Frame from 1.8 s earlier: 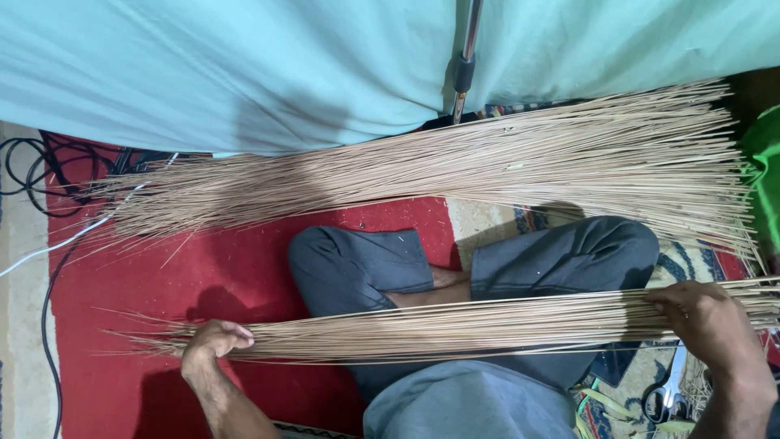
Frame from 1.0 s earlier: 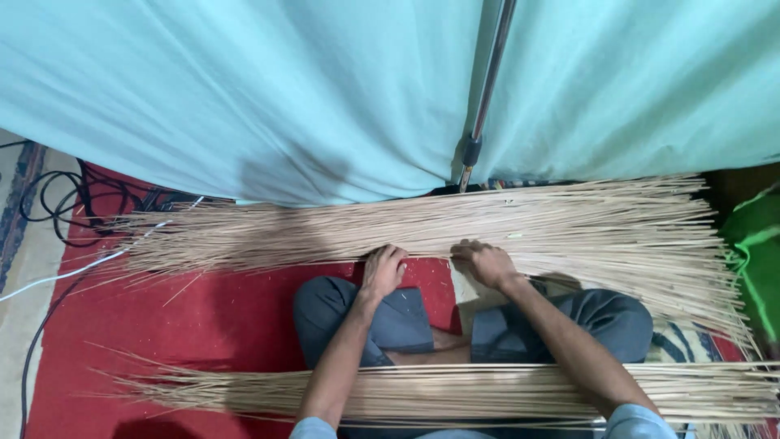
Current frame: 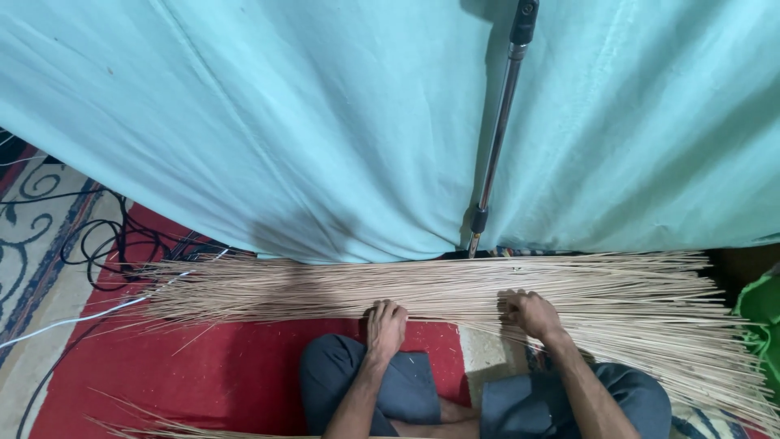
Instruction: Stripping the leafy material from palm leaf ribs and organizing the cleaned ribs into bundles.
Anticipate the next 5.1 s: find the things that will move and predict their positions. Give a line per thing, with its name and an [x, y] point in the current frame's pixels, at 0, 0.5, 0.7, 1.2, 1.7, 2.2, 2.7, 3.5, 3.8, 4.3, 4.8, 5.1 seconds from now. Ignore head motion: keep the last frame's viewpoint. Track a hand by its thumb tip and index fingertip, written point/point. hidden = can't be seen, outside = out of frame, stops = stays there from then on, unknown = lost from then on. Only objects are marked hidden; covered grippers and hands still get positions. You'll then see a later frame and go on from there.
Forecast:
single thin palm rib: hidden [483, 259] [489, 254] [452, 300] [435, 323] [413, 306] [400, 313] [385, 312] [382, 329] [351, 327] [301, 328] [261, 340]
left hand: [404, 316]/[403, 314] [352, 283]/[358, 270] [318, 270]/[323, 260] [302, 288]/[317, 290] [349, 307]/[355, 312] [303, 299]/[310, 300] [336, 315]/[343, 312] [369, 314]/[374, 304] [425, 320]/[428, 315] [414, 325]/[418, 310] [399, 321]/[399, 306] [419, 323]/[418, 319]
right hand: [512, 319]/[513, 318] [585, 263]/[583, 255] [668, 251]/[668, 249] [483, 313]/[489, 293] [430, 330]/[420, 315] [469, 304]/[463, 297] [477, 311]/[469, 305] [494, 300]/[490, 301] [450, 327]/[446, 319] [476, 313]/[474, 312] [486, 311]/[483, 309] [459, 329]/[454, 323]

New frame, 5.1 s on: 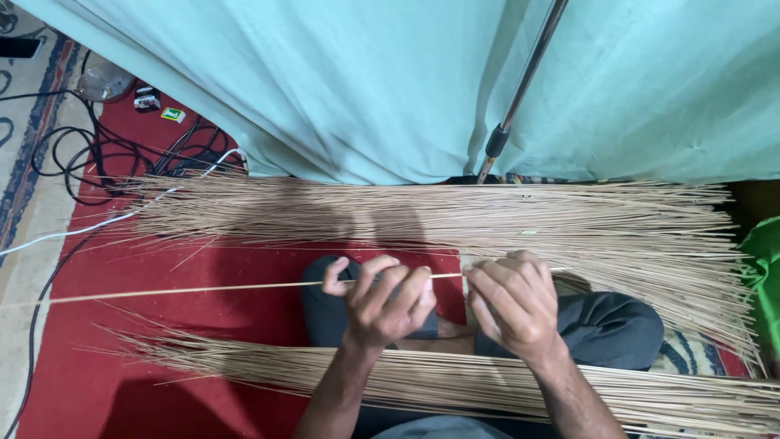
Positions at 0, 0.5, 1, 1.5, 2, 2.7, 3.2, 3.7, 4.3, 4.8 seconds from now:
single thin palm rib: [268, 285] [305, 278] [341, 278] [381, 273] [422, 265] [452, 263] [462, 252] [493, 278] [487, 271] [454, 260]
left hand: [432, 273]/[431, 269] [431, 278]/[430, 262] [434, 278]/[437, 271] [420, 276]/[422, 270] [396, 267]/[398, 264] [405, 261]/[409, 259] [373, 251]/[377, 249] [429, 271]/[438, 267] [365, 255]/[375, 251] [314, 248]/[323, 243]
right hand: [471, 280]/[466, 275] [500, 270]/[494, 268] [491, 276]/[487, 277] [489, 280]/[486, 275] [529, 266]/[526, 269] [514, 268]/[515, 265] [545, 260]/[539, 260] [475, 278]/[471, 277] [467, 272]/[462, 269] [500, 267]/[495, 264]

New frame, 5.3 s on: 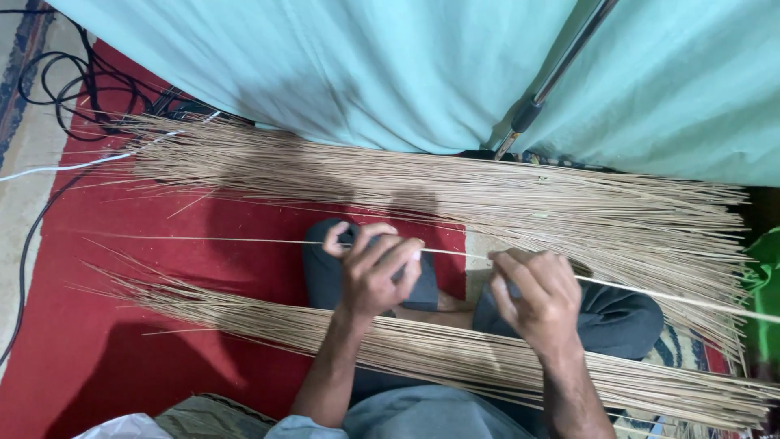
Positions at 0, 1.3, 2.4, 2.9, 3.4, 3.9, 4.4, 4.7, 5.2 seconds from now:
small bundle of palm ribs: [451, 354] [451, 354] [461, 337] [457, 342] [453, 323] [450, 337] [441, 339] stops
single thin palm rib: [457, 254] [409, 252] hidden hidden hidden hidden hidden hidden hidden
left hand: [416, 250]/[426, 245] [407, 253]/[413, 250] [402, 352]/[425, 279] [428, 346]/[437, 324] [424, 325]/[428, 306] [434, 347]/[450, 306] [426, 199]/[423, 195] [418, 197]/[416, 188] [408, 190]/[408, 185]
right hand: [498, 264]/[496, 261] [548, 273]/[544, 270] [605, 349]/[612, 330] [500, 368]/[495, 323] [499, 338]/[498, 312] [494, 357]/[492, 317] [491, 223]/[491, 216] [480, 206]/[475, 194] [495, 194]/[495, 192]

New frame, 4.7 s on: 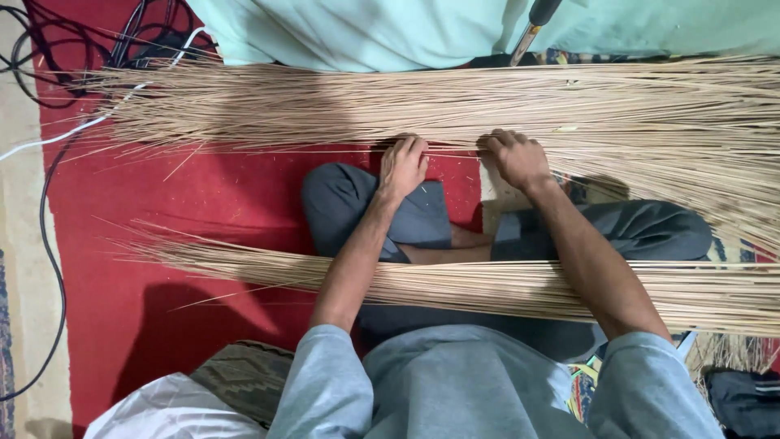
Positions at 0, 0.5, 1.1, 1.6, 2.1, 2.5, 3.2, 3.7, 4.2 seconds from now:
single thin palm rib: hidden hidden hidden hidden [516, 138] [495, 176] [523, 279] [486, 264] [445, 280]
left hand: [426, 159]/[423, 150] [414, 154]/[413, 149] [376, 150]/[379, 141] [396, 168]/[400, 168] [406, 188]/[407, 186] [337, 176]/[339, 178] [317, 246]/[311, 220] [328, 268]/[334, 250] [416, 281]/[424, 273]
right hand: [497, 158]/[490, 144] [513, 142]/[513, 140] [581, 145]/[575, 139] [528, 158]/[527, 150] [558, 142]/[550, 139] [616, 165]/[603, 166] [475, 276]/[469, 274] [490, 264]/[484, 259] [466, 281]/[457, 274]

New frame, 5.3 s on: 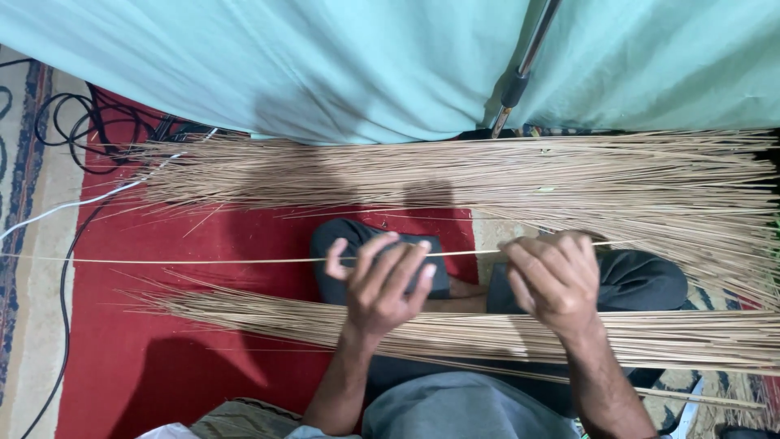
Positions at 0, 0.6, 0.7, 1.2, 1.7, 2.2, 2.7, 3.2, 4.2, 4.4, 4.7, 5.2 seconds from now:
single thin palm rib: [323, 260] [305, 260] [354, 259] [439, 253] [479, 258] [511, 278] [484, 270] [477, 273] [422, 262] [477, 276] [477, 262] [497, 282]
left hand: [431, 261]/[428, 243] [379, 261]/[379, 246] [389, 261]/[393, 255] [399, 254]/[401, 252] [426, 264]/[427, 256] [440, 273]/[445, 270] [302, 271]/[303, 265] [424, 268]/[426, 268] [391, 263]/[395, 260] [438, 273]/[441, 270] [401, 263]/[406, 258] [419, 274]/[419, 274]
right hand: [512, 259]/[509, 251] [576, 252]/[567, 248] [564, 259]/[558, 253] [567, 261]/[567, 253] [543, 269]/[540, 265] [502, 280]/[498, 278] [579, 284]/[579, 280] [517, 280]/[514, 273] [581, 270]/[576, 269] [511, 287]/[508, 281] [564, 276]/[558, 269] [519, 289]/[519, 285]

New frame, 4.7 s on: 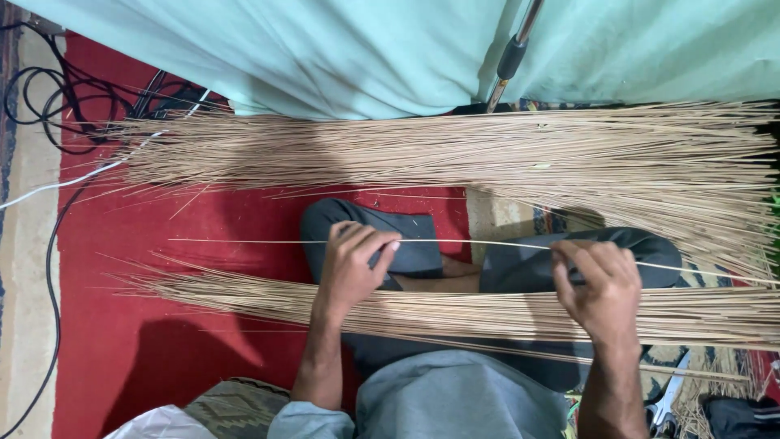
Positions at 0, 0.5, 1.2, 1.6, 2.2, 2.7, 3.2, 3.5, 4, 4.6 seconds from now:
small bundle of palm ribs: [463, 316] [463, 316] [462, 309] [466, 313] [471, 303] [476, 283] [483, 290] [475, 294] [462, 294] [462, 294]
single thin palm rib: [475, 241] [495, 261] hidden hidden hidden hidden hidden hidden hidden hidden
left hand: [396, 244]/[401, 239] [415, 255]/[415, 255] [392, 320]/[400, 269] [428, 341]/[452, 287] [436, 307]/[448, 290] [440, 291]/[443, 276] [446, 315]/[457, 270] [451, 324]/[462, 263] [438, 178]/[438, 172] [412, 180]/[414, 177]
right hand: [564, 254]/[559, 248] [518, 268]/[518, 264] [547, 297]/[543, 290] [510, 335]/[523, 291] [512, 317]/[506, 294] [511, 286]/[509, 271] [503, 314]/[484, 265] [489, 325]/[473, 270] [505, 218]/[503, 194] [491, 173]/[483, 166]

